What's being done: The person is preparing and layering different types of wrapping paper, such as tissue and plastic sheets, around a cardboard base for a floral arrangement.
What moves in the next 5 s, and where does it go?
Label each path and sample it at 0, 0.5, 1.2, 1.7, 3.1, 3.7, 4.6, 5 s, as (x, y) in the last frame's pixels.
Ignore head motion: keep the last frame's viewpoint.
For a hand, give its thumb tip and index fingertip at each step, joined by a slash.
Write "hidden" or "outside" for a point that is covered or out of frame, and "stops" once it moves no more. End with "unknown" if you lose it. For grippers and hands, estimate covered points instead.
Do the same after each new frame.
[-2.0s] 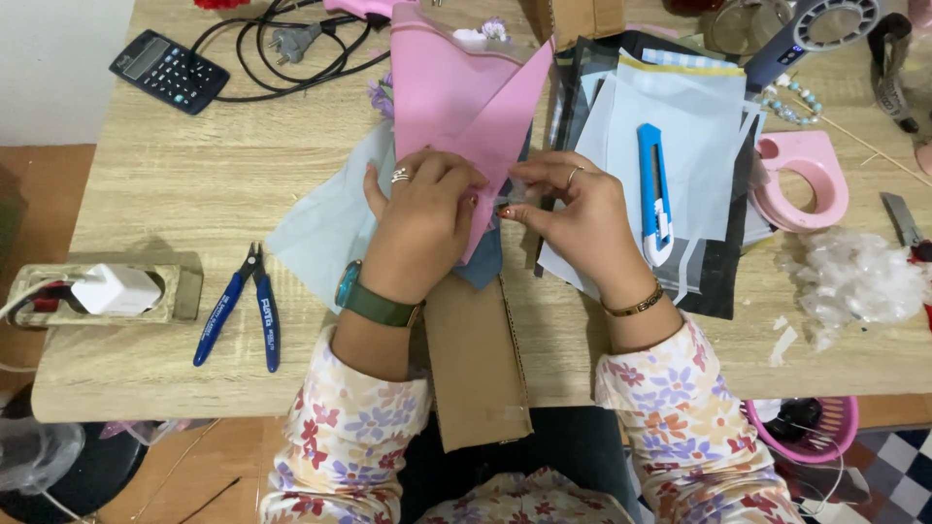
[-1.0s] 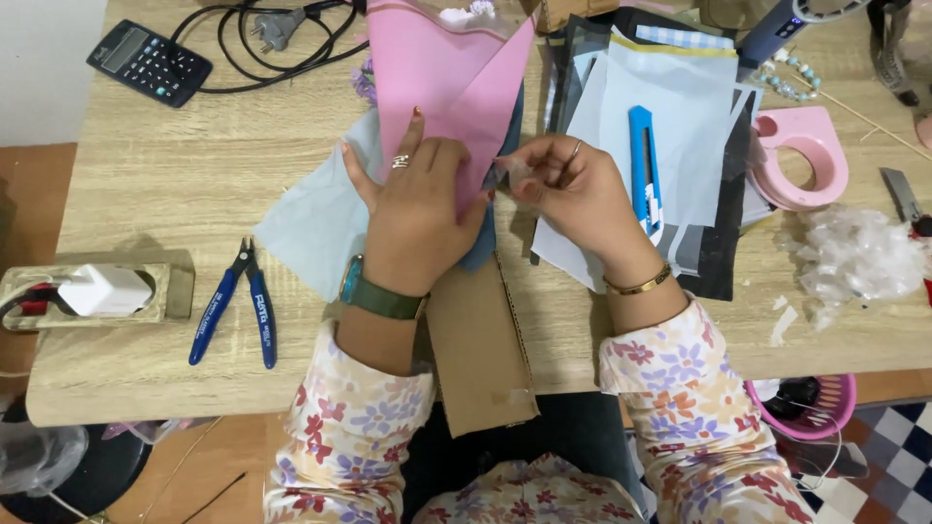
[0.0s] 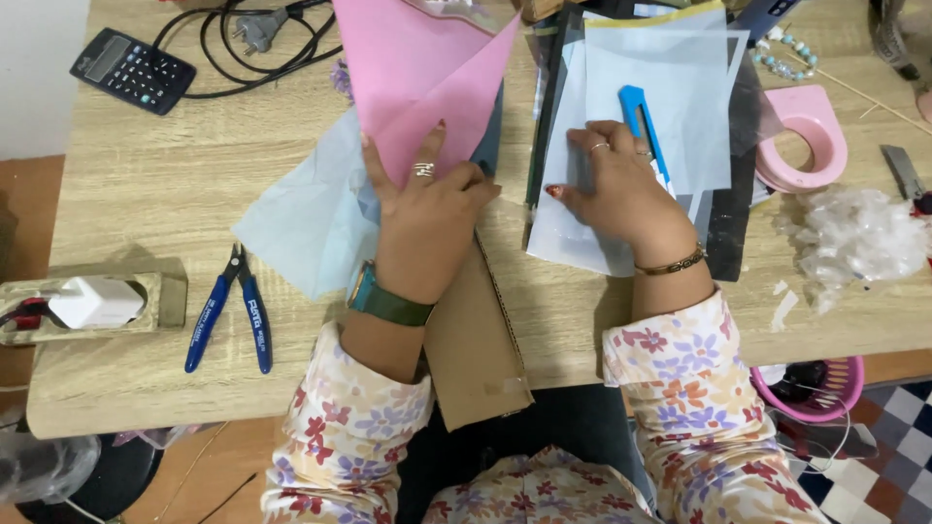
pink wrapping sheet: (425, 76) (390, 77) (410, 70) (426, 72) (421, 75) (415, 73) (446, 61) (417, 87)
dark blue gold-edged wrapping sheet: (488, 143) (452, 138) (458, 157) (481, 198) (487, 150) (481, 146) (490, 213) (480, 178)
cardboard base with artificial flowers: (469, 313) (443, 307) (446, 307) (469, 305) (500, 297) (500, 297) (501, 296) (489, 289)
light blue wrapping sheet: (306, 211) (272, 221) (282, 224) (312, 220) (305, 223) (293, 230) stops
crumpled clear tape: hidden hidden (454, 184) (490, 158) (526, 152) (522, 149) (517, 156) hidden
left hand: (479, 187)/(488, 200) (433, 183)/(454, 195) (433, 176)/(445, 140) (466, 180)/(455, 144) (491, 208)/(471, 151) (495, 206)/(462, 147) (532, 206)/(510, 125) (448, 161)/(407, 102)
right hand: (554, 189)/(574, 136) (568, 191)/(576, 132) (455, 190)/(449, 168) (504, 148)/(504, 132) (517, 158)/(516, 128) (522, 158)/(528, 106) (547, 131)/(515, 127) (496, 169)/(494, 148)

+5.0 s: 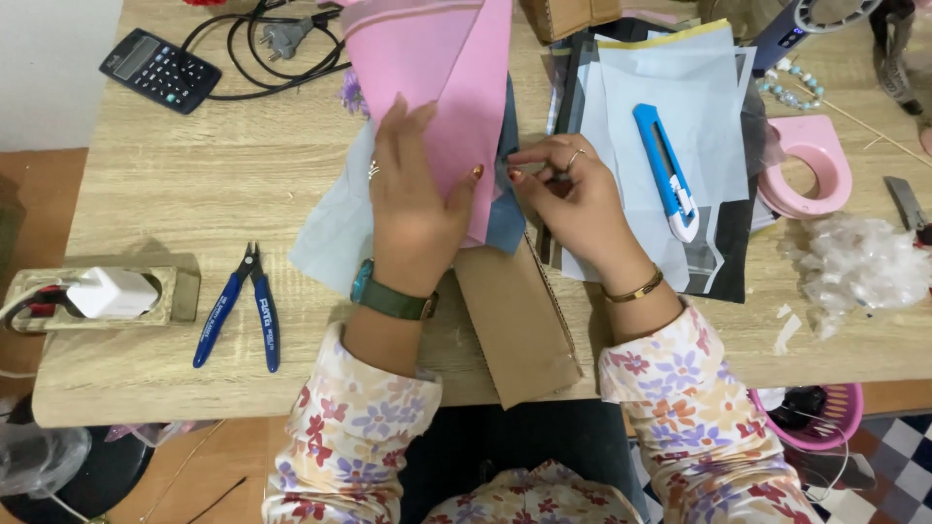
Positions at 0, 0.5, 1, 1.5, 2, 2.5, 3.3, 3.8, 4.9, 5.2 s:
pink wrapping sheet: (444, 95) (450, 112) (499, 93) (507, 84) (562, 98) (600, 87) (656, 80) (677, 86) (545, 94) (520, 98)
dark blue gold-edged wrapping sheet: (504, 196) (504, 196) (504, 196) (504, 196) (474, 156) (453, 155) (445, 135) (451, 131) (454, 168) (454, 168)
cardboard base with artificial flowers: (510, 298) (510, 298) (510, 298) (510, 298) (501, 296) (450, 311) (447, 305) (448, 303) (457, 317) (457, 317)
light blue wrapping sheet: (335, 226) (335, 226) (335, 226) (335, 226) (335, 226) (289, 227) (275, 237) (279, 231) (301, 229) (301, 229)
left hand: (469, 168)/(433, 109) (416, 130)/(420, 118) (420, 127)/(391, 99) (503, 169)/(453, 108) (437, 174)/(448, 132) (391, 174)/(412, 138) (370, 166)/(397, 133) (377, 160)/(403, 129) (458, 138)/(471, 133) (498, 164)/(468, 127)
right hand: (514, 177)/(514, 157) (563, 152)/(564, 111) (568, 134)/(562, 110) (495, 217)/(601, 80) (620, 112)/(609, 102) (662, 102)/(655, 96) (737, 97)/(734, 77) (779, 102)/(788, 79) (586, 128)/(595, 96) (558, 144)/(566, 114)

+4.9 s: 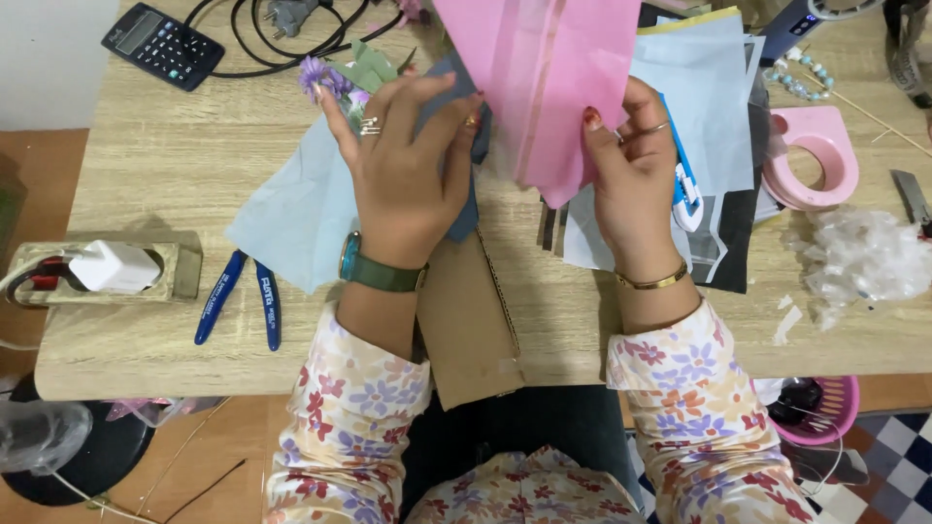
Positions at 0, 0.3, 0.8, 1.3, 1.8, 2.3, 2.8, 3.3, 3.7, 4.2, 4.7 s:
pink wrapping sheet: (550, 80) (526, 83) (525, 71) (550, 56) (606, 23) (579, 75) (628, 118) (662, 99) (656, 94) (657, 114) (650, 125)
dark blue gold-edged wrapping sheet: (463, 146) (463, 146) (463, 146) (463, 146) (463, 146) (524, 202) (491, 108) (467, 136) stops
cardboard base with artificial flowers: (460, 291) (460, 291) (460, 291) (460, 291) (460, 291) (474, 289) (453, 274) (383, 218) stops
blue utility knife: (684, 182) (684, 182) (684, 182) (684, 182) (684, 182) hidden hidden hidden hidden hidden (892, 71)
left hand: (462, 123)/(476, 117) (502, 150)/(472, 112) (382, 110)/(391, 102) (394, 102)/(412, 91) (498, 133)/(482, 135) (501, 158)/(464, 184) (501, 239)/(514, 158) (635, 273)/(674, 141) (643, 204)/(652, 135) (615, 222)/(645, 157) (618, 223)/(642, 171)
right hand: (591, 115)/(601, 83) (562, 131)/(571, 101) (644, 101)/(641, 83) (674, 123)/(674, 59) (702, 107)/(653, 75) (648, 113)/(694, 62) (712, 173)/(725, 136) (757, 168)/(771, 123) (715, 177)/(742, 113) (721, 187)/(763, 150) (819, 134)/(909, 120)

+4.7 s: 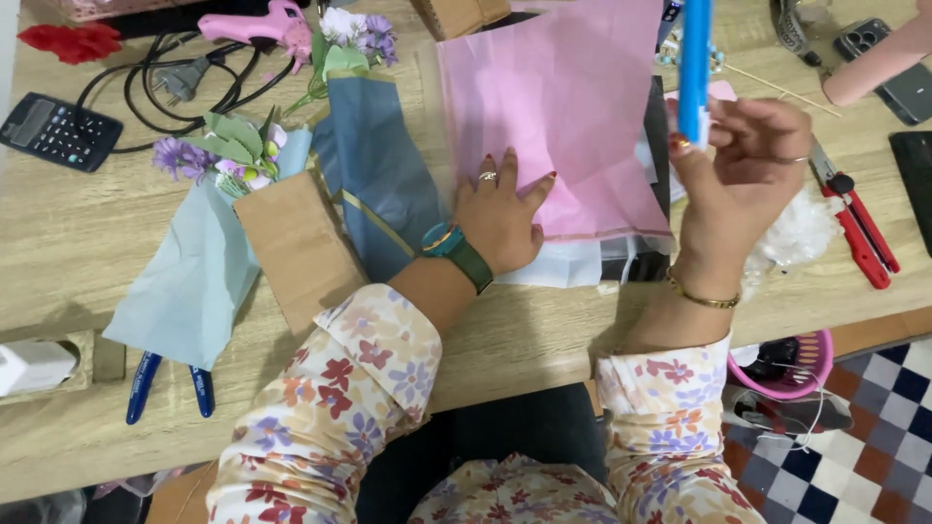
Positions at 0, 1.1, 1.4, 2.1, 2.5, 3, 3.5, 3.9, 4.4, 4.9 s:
pink wrapping sheet: (553, 128) (531, 143) stops
dark blue gold-edged wrapping sheet: (376, 172) (377, 163) (385, 165) (389, 168) (421, 169) (420, 174) (388, 164) (398, 158) (414, 158) (420, 132)
cardboard base with artificial flowers: (306, 262) (363, 322) (377, 324) (381, 322) (389, 323) (384, 324) (389, 315) (380, 316) (391, 315) (384, 318)
light blue wrapping sheet: (186, 279) (161, 282) (166, 277) (173, 279) (156, 254) (150, 238) (149, 253) (144, 258) (160, 256) (151, 261)
blue utility knife: (695, 73) (554, 139) stops
left hand: (537, 229)/(552, 175) (331, 214)/(333, 191) (346, 218)/(346, 193) (356, 224)/(354, 217) (366, 227)/(370, 218) (369, 218)/(362, 212) (368, 215)/(346, 211) (362, 212)/(364, 207) (371, 208)/(364, 206) (368, 224)/(363, 222)
right hand: (674, 128)/(741, 108) (379, 220)/(398, 198) (378, 231)/(384, 223) (413, 188)/(416, 196) (458, 151)/(465, 162) (458, 127)/(467, 148) (363, 230)/(370, 181) (402, 206)/(406, 188) (439, 194)/(438, 199) (447, 146)/(437, 156)

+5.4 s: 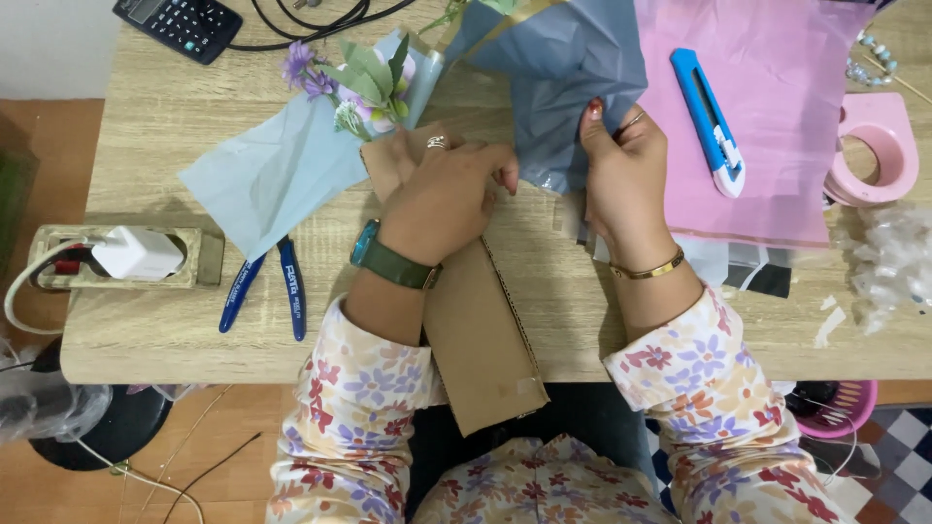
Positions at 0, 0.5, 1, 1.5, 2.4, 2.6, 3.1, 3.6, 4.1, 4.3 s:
dark blue gold-edged wrapping sheet: (568, 84) (537, 86) (587, 86) (579, 81) (586, 74) (576, 113) (573, 114) (573, 90) (573, 107) (573, 107)
light blue wrapping sheet: (274, 172) (274, 172) (274, 172) (274, 172) (274, 172) (274, 172) (274, 172) (274, 172) (285, 175) (295, 182)
left hand: (476, 190)/(502, 196) (483, 192)/(517, 187) (488, 208)/(537, 187) (503, 204)/(509, 200) (514, 209)/(522, 188) (513, 225)/(511, 213) (521, 202)/(528, 167) (499, 172)/(509, 140) (513, 173)/(510, 154) (515, 165)/(521, 159)
right hand: (590, 104)/(598, 135) (566, 126)/(568, 118) (574, 115)/(618, 161) (585, 100)/(586, 119) (662, 95)/(657, 125) (687, 100)/(623, 106) (831, 106)/(861, 20) (592, 164)/(560, 168) (495, 203)/(493, 161) (496, 193)/(501, 156)

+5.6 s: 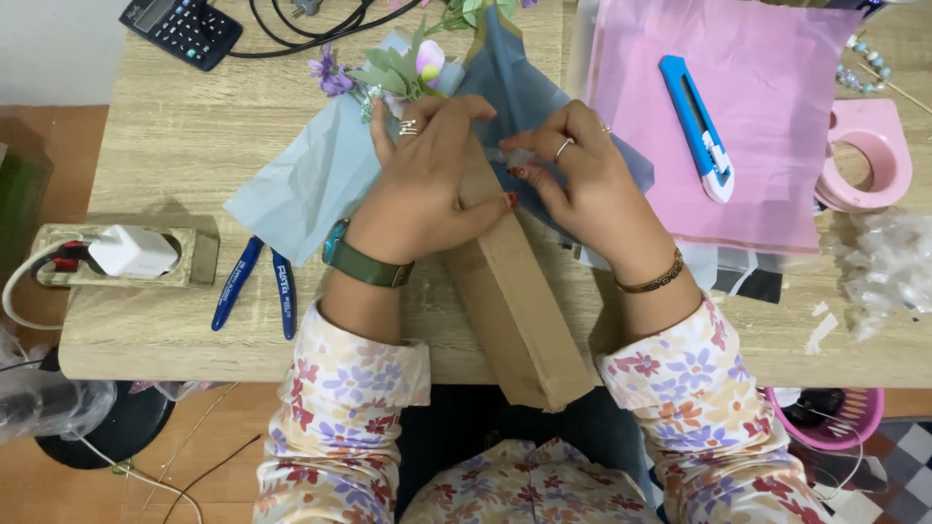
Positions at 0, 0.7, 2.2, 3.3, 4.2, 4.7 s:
cardboard base with artificial flowers: (498, 269) (519, 263) (522, 274) (524, 274) (520, 273) (468, 246)
light blue wrapping sheet: (306, 182) (358, 142) (354, 164) (352, 164) (353, 161) (305, 100)
crumpled clear tape: (517, 157) (537, 150) (538, 149) (551, 148) (543, 147) (663, 92)
left hand: (501, 199)/(488, 122) (485, 206)/(484, 148) (508, 204)/(509, 176) (509, 197)/(521, 161) (510, 195)/(519, 162) (429, 175)/(481, 145)
right hand: (524, 161)/(506, 141) (532, 147)/(538, 141) (540, 143)/(534, 132) (533, 163)/(538, 136) (569, 133)/(540, 132) (656, 114)/(688, 52)

